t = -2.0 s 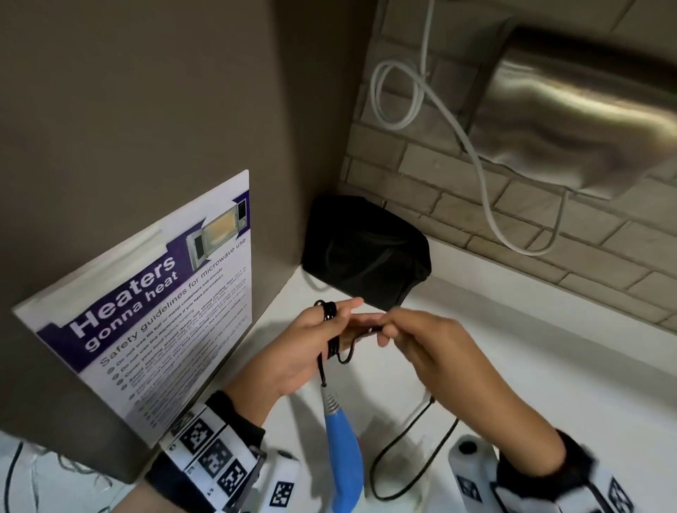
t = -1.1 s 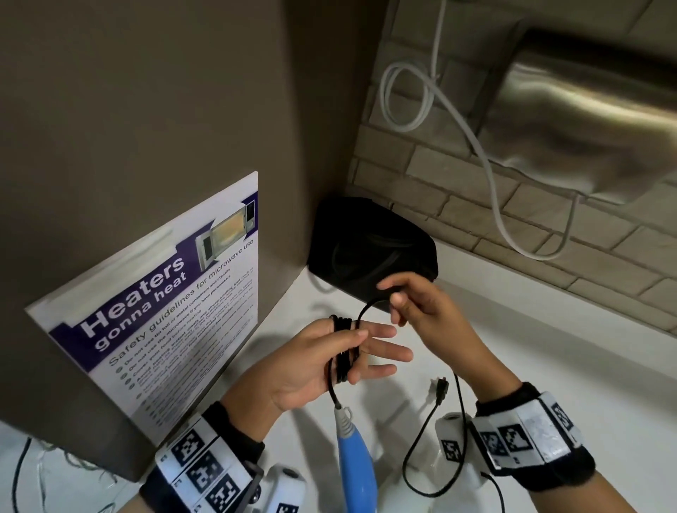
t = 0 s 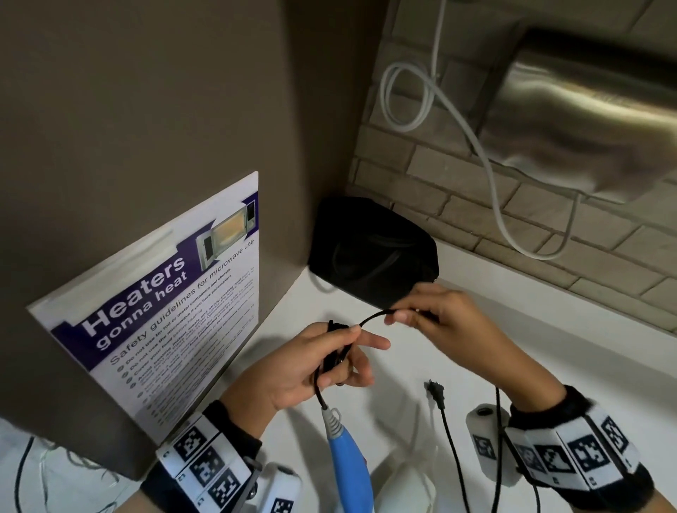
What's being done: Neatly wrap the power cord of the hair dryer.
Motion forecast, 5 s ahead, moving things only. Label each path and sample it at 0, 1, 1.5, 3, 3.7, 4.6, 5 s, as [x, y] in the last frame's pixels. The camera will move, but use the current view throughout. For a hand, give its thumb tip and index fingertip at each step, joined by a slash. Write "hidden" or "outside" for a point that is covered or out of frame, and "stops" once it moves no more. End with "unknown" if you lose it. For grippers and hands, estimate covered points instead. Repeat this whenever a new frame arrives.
blue and white hair dryer: [352, 478] [353, 467] [373, 487] [349, 463] [364, 479] [367, 479] [361, 476]
black power cord: [334, 353] [331, 321] [365, 364] [321, 319] [357, 361] [369, 357] [373, 341]
left hand: [362, 331]/[390, 347] [356, 321]/[345, 287] [384, 335]/[410, 342] [335, 305]/[341, 295] [386, 328]/[399, 354] [372, 318]/[351, 349] [376, 311]/[352, 348]
right hand: [391, 316]/[382, 319] [390, 372]/[387, 380] [370, 296]/[370, 308] [371, 366]/[376, 379] [362, 303]/[369, 322] [360, 339]/[341, 328] [362, 336]/[363, 352]

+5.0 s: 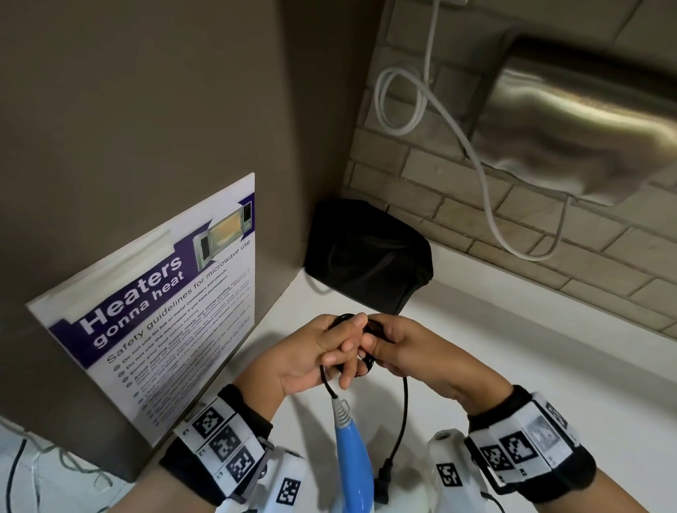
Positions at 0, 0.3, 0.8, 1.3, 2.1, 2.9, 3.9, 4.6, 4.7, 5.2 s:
black power cord: [368, 341] [369, 344] [372, 338] [366, 350] [361, 342] [362, 343] [366, 338] [367, 340] [368, 338] [346, 332]
left hand: [370, 311]/[347, 347] [360, 310]/[346, 344] [357, 316]/[371, 339] [355, 321]/[369, 341] [350, 321]/[357, 343] [352, 322]/[359, 342] [355, 322]/[362, 344] [356, 327]/[360, 349] [354, 326]/[358, 347] [330, 316]/[345, 323]
right hand: [357, 336]/[358, 352] [374, 311]/[369, 348] [381, 300]/[383, 336] [376, 323]/[367, 343] [404, 339]/[393, 359] [391, 330]/[385, 323] [376, 346]/[365, 333] [361, 339]/[349, 340] [367, 359]/[352, 337] [436, 357]/[414, 357]

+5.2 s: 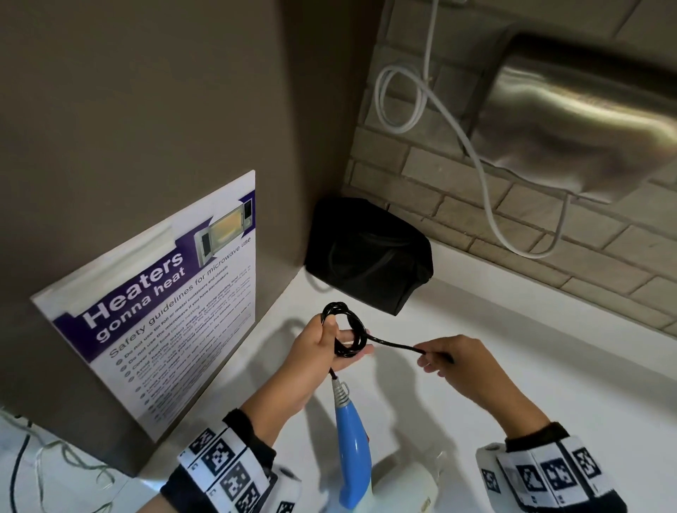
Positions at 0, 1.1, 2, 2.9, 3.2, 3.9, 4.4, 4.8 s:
blue and white hair dryer: [354, 460] [361, 467] [363, 472] [352, 470] [352, 465] [353, 456] stops
black power cord: [346, 329] [364, 336] [363, 340] [329, 344] [338, 333] [338, 327] [348, 328] [338, 329]
left hand: [330, 313]/[345, 320] [354, 316]/[364, 336] [346, 325]/[353, 342] [317, 323]/[335, 329] [327, 310]/[346, 317] [339, 300]/[350, 307] [357, 297]/[365, 317] [342, 294]/[349, 309]
right hand: [435, 354]/[414, 354] [388, 338]/[383, 334] [365, 342]/[351, 339] [352, 414]/[322, 387] [353, 408]/[338, 385] [365, 371]/[352, 400] [356, 343]/[352, 367] [360, 343]/[355, 368]

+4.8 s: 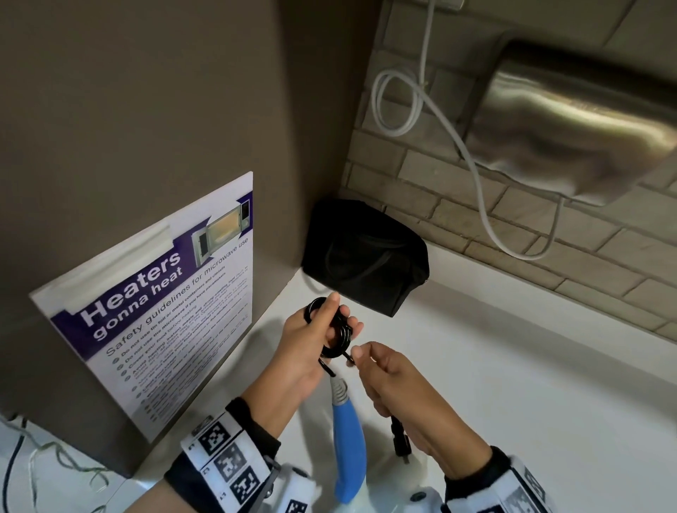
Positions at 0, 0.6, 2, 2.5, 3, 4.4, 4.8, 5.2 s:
blue and white hair dryer: [350, 456] [352, 462] [363, 469] [361, 469] [358, 466] [367, 471] [366, 469] [361, 467]
black power cord: [334, 329] [336, 333] [352, 334] [348, 339] [340, 333] [358, 341] stops
left hand: [338, 295]/[345, 310] [341, 295]/[347, 310] [345, 300]/[358, 308] [342, 306]/[357, 315] [336, 301]/[354, 309] [349, 304]/[358, 329] [347, 306]/[358, 326] [355, 309]/[361, 325]
right hand: [356, 343]/[350, 368] [360, 360]/[351, 381] [357, 349]/[353, 343] [365, 352]/[358, 349] [358, 365]/[334, 351] [368, 363]/[372, 350] [372, 369]/[354, 361] [373, 364]/[357, 349]

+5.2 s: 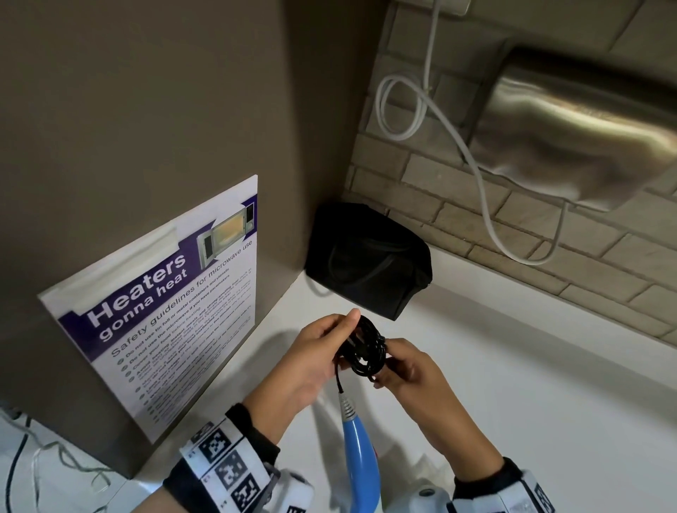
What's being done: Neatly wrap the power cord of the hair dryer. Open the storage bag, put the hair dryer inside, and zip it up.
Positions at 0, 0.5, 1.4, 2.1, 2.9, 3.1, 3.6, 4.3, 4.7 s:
blue and white hair dryer: [363, 472] [367, 471] [372, 454] [370, 467] [378, 460] [384, 457] [406, 482] [413, 489] [388, 483]
black power cord: [364, 346] [369, 341] [383, 333] [393, 349] [388, 352] [399, 354] [435, 365] [426, 386] [419, 387]
left hand: [358, 312]/[364, 328] [357, 316]/[365, 322] [374, 328]/[365, 333] [378, 323]/[373, 327] [357, 305]/[362, 324] [374, 310]/[379, 323] [395, 434]/[398, 402] [398, 433]/[390, 409] [371, 414]/[364, 402]
right hand: [375, 367]/[360, 353] [379, 345]/[365, 341] [394, 336]/[379, 333] [385, 347]/[388, 310] [413, 344]/[397, 350] [422, 349]/[408, 346] [452, 368]/[442, 369] [443, 405]/[440, 418] [410, 349]/[406, 336]

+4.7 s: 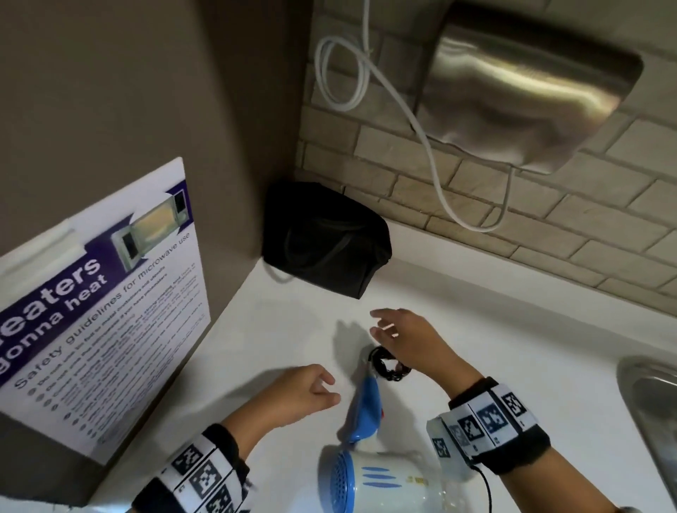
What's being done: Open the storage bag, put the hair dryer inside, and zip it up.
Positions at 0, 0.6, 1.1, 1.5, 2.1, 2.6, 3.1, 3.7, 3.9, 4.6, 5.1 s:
black zippered storage bag: [325, 238] [319, 246] [302, 310] [294, 361] [290, 367] [288, 362] [288, 361] [282, 339] [279, 337] [284, 348] [294, 350]
left hand: [340, 397]/[333, 386] [283, 377]/[283, 366] [325, 370]/[320, 368] [302, 343]/[313, 321] [276, 345]/[277, 327] [267, 336]/[265, 318] [264, 332]/[258, 360] [263, 299]/[247, 318] [264, 299]/[258, 309] [263, 302]/[263, 308] [246, 291]/[230, 305]
right hand: [374, 327]/[370, 315] [372, 251]/[370, 240] [380, 296]/[373, 285] [362, 321]/[348, 318] [353, 291]/[335, 296] [345, 288]/[333, 274] [336, 304]/[334, 303] [236, 399]/[238, 406] [250, 414]/[247, 425] [296, 390]/[284, 372] [322, 423]/[318, 405]

